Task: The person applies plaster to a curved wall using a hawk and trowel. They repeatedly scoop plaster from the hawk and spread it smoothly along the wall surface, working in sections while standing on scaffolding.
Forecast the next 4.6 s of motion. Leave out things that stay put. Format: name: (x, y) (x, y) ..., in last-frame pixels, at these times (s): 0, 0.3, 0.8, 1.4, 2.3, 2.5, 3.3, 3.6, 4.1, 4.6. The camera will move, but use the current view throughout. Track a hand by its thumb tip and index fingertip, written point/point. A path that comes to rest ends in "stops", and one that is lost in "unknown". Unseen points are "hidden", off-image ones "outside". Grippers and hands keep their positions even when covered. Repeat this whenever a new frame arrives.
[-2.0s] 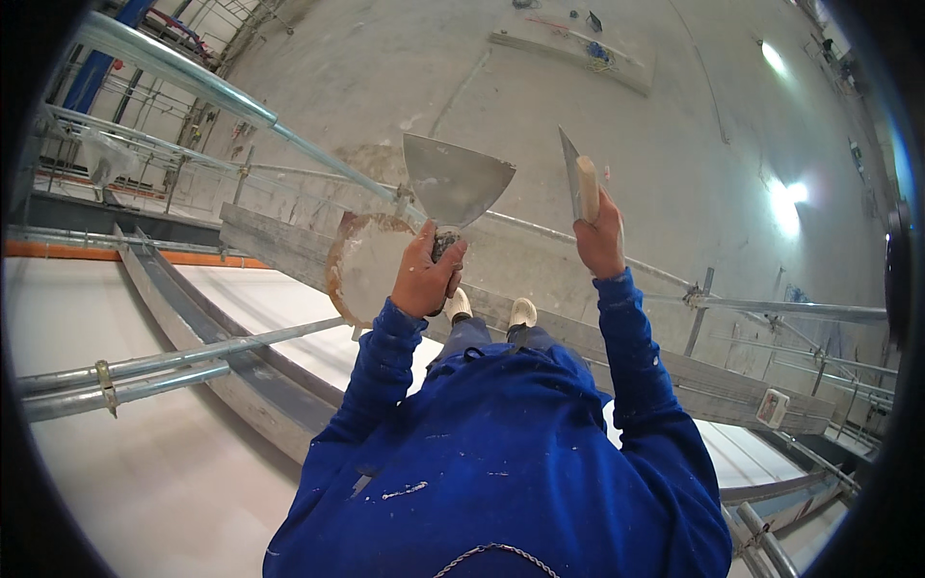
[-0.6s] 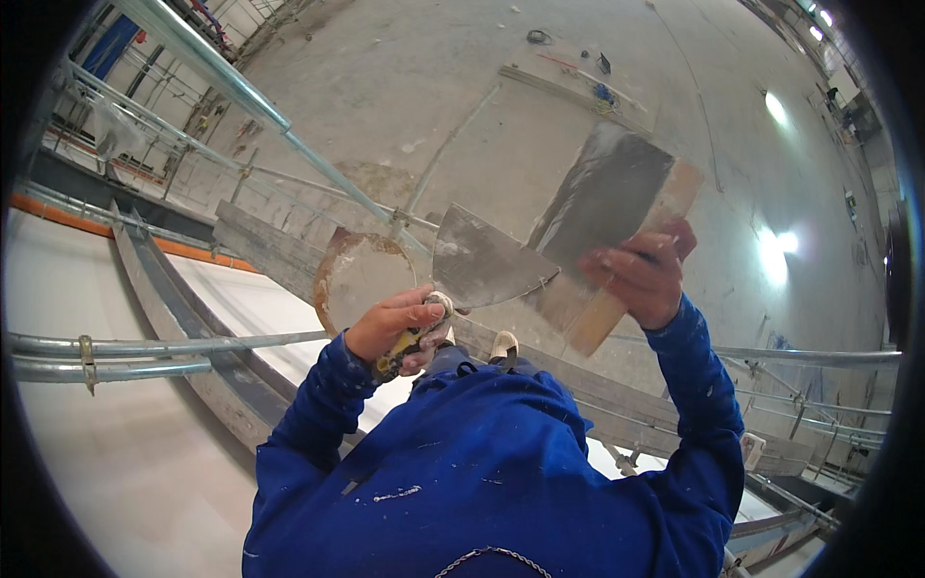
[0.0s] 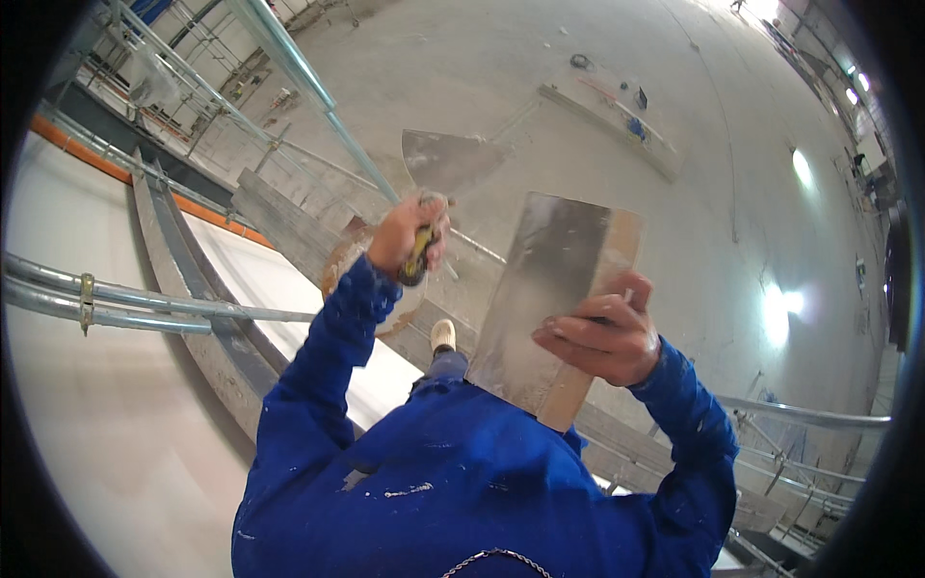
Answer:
wide putty knife with yellow-black handle: (445, 168) (449, 203) (343, 214) (293, 261) (327, 326) (345, 324) (300, 296) (302, 290) stops
rectangular steel trowel with wooden grip: (555, 306) (578, 261) (445, 202) (340, 174) (420, 247) (411, 265) (374, 293) (373, 270) (373, 276) (361, 260)
left hand: (442, 203)/(449, 209) (438, 256)/(446, 244) (334, 256)/(350, 240) (292, 284)/(297, 281) (335, 330)/(338, 333) (352, 328)/(355, 328) (309, 300)/(310, 299) (311, 295)/(313, 294) stops
right hand: (572, 353)/(561, 336) (582, 287)/(576, 257) (455, 225)/(437, 203) (350, 178)/(334, 174) (422, 253)/(425, 249) (415, 265)/(414, 262) (379, 290)/(368, 294) (377, 270)/(367, 271) (381, 279)/(369, 279) (371, 263)/(364, 255)

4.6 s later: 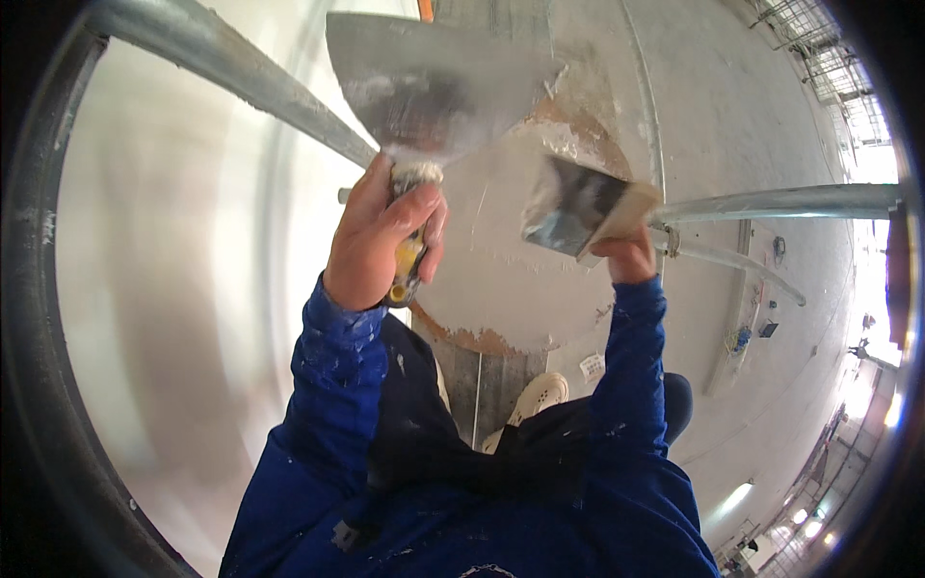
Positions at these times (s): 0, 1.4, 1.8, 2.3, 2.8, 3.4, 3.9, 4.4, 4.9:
wide putty knife with yellow-black handle: (429, 101) (444, 118) (453, 122) (396, 124) (525, 202) (536, 209) (387, 129) (505, 61) (518, 88)
rectangular steel trowel with wooden grip: (588, 208) (624, 188) (560, 224) (491, 263) (733, 195) (665, 258) (603, 168) (697, 181) (695, 190)
left hand: (426, 185)/(437, 178) (389, 188)/(439, 184) (394, 189)/(452, 180) (363, 196)/(400, 210) (453, 271)/(490, 243) (483, 265)/(506, 246) (347, 196)/(376, 244) (438, 150)/(464, 186) (490, 143)/(513, 135)
right hand: (599, 248)/(605, 211) (616, 221)/(620, 202) (529, 173)/(528, 148) (521, 259)/(512, 250) (704, 251)/(727, 219) (645, 296)/(660, 229) (640, 224)/(626, 178) (680, 220)/(674, 205) (690, 247)/(696, 218)

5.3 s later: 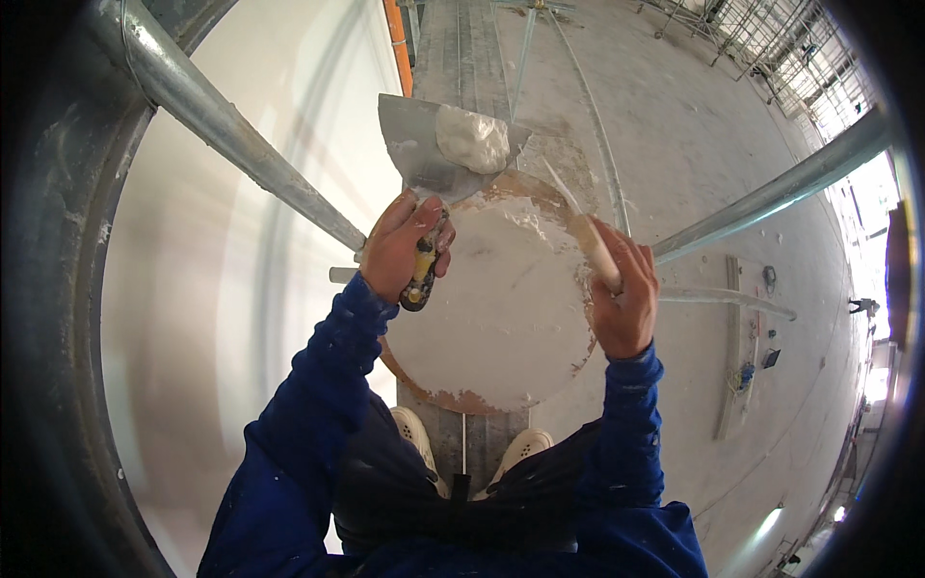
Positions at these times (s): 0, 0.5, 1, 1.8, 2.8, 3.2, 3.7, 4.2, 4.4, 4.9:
wide putty knife with yellow-black handle: (444, 155) (448, 158) (445, 159) (445, 153) (443, 155) (441, 157) (455, 159) (455, 160) (453, 162) (462, 165)
rectangular steel trowel with wooden grip: (581, 224) (552, 221) (642, 207) (752, 268) (745, 262) (732, 280) (722, 260) (727, 294) (736, 273) (725, 265)
right hand: (605, 276)/(598, 222) (588, 272)/(571, 217) (653, 262)/(661, 204) (745, 290)/(752, 288) (735, 278)/(745, 276) (734, 293)/(736, 293) (725, 277)/(729, 272) (733, 303)/(740, 293) (734, 295)/(743, 273) (733, 296)/(737, 271)

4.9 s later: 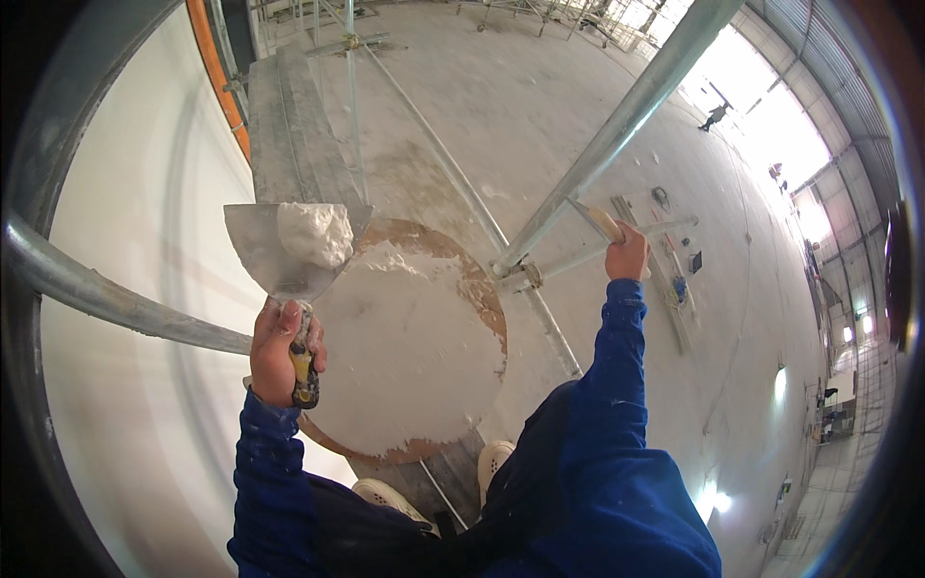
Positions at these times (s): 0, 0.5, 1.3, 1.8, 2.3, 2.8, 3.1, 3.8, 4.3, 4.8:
wide putty knife with yellow-black handle: (293, 256) (293, 255) (297, 254) (294, 254) (305, 249) (308, 251) (310, 246) (303, 244) (274, 334) hidden
rectangular steel trowel with wooden grip: (597, 221) (597, 250) (584, 257) (596, 249) (562, 251) (550, 241) (553, 241) (518, 240) (493, 496) hidden
left hand: (289, 301)/(301, 307) (286, 300)/(301, 298) (295, 300)/(305, 303) (296, 297)/(306, 301) (301, 293)/(311, 303) (307, 298)/(318, 299) (303, 294)/(312, 297) (306, 297)/(311, 295) (265, 576)/(333, 475) unknown
right hand: (618, 244)/(611, 221) (613, 254)/(616, 244) (597, 247)/(596, 248) (593, 246)/(601, 236) (572, 251)/(573, 245) (568, 246)/(572, 230) (565, 248)/(571, 233) (540, 241)/(539, 225) (525, 470)/(512, 475) unknown

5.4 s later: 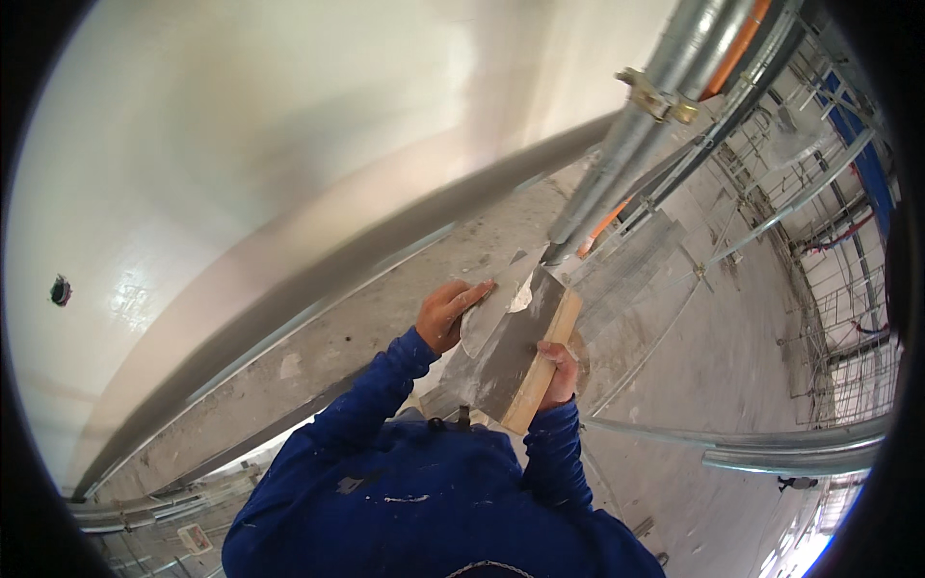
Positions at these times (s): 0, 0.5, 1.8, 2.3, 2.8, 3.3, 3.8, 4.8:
wide putty knife with yellow-black handle: (499, 296) (386, 304) (361, 249) (349, 264) (316, 256) (367, 261) (337, 229) (345, 272)
rectangular steel trowel with wooden grip: (523, 350) (459, 296) (561, 143) (534, 152) (425, 205) (463, 236) (429, 268) (552, 164)
left hand: (481, 314)/(489, 282) (357, 318)/(367, 298) (354, 270)/(356, 254) (344, 278)/(342, 283) (332, 274)/(329, 287) (346, 284)/(360, 291) (320, 269)/(336, 268) (332, 300)/(334, 279)
right hand: (543, 347)/(527, 332) (478, 304)/(473, 293) (553, 156)/(559, 153) (520, 172)/(533, 154) (417, 229)/(432, 205) (459, 270)/(474, 244) (429, 292)/(437, 271) (544, 171)/(548, 171)

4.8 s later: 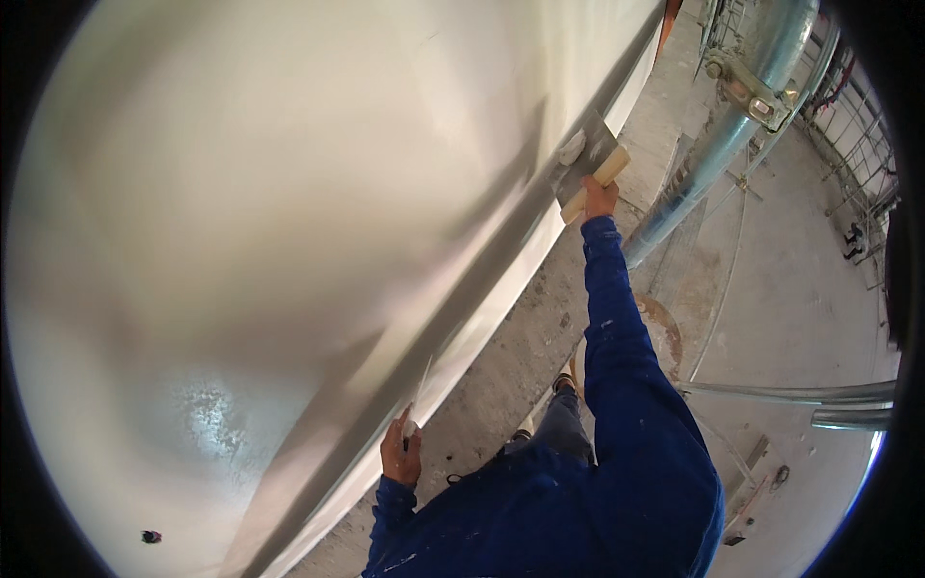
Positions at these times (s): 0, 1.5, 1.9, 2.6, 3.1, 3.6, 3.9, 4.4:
wide putty knife with yellow-black handle: (416, 397) (394, 414) (400, 410) (408, 416) (415, 413) (419, 401) (415, 404) (398, 422)
rectangular steel trowel with wooden grip: (590, 166) (456, 295) (523, 302) (517, 365) (589, 174) (572, 117) (543, 158) (445, 316)
left hand: (416, 433)/(408, 410) (407, 437)/(405, 433) (408, 447)/(417, 438) (393, 462)/(418, 437) (407, 450)/(424, 436) (411, 431)/(426, 423) (409, 434)/(425, 425) (390, 457)/(407, 443)
right hand: (584, 179)/(588, 176) (464, 323)/(470, 290) (525, 345)/(534, 321) (523, 398)/(519, 379) (572, 198)/(582, 189) (564, 147)/(574, 127) (536, 198)/(546, 160) (453, 343)/(454, 308)

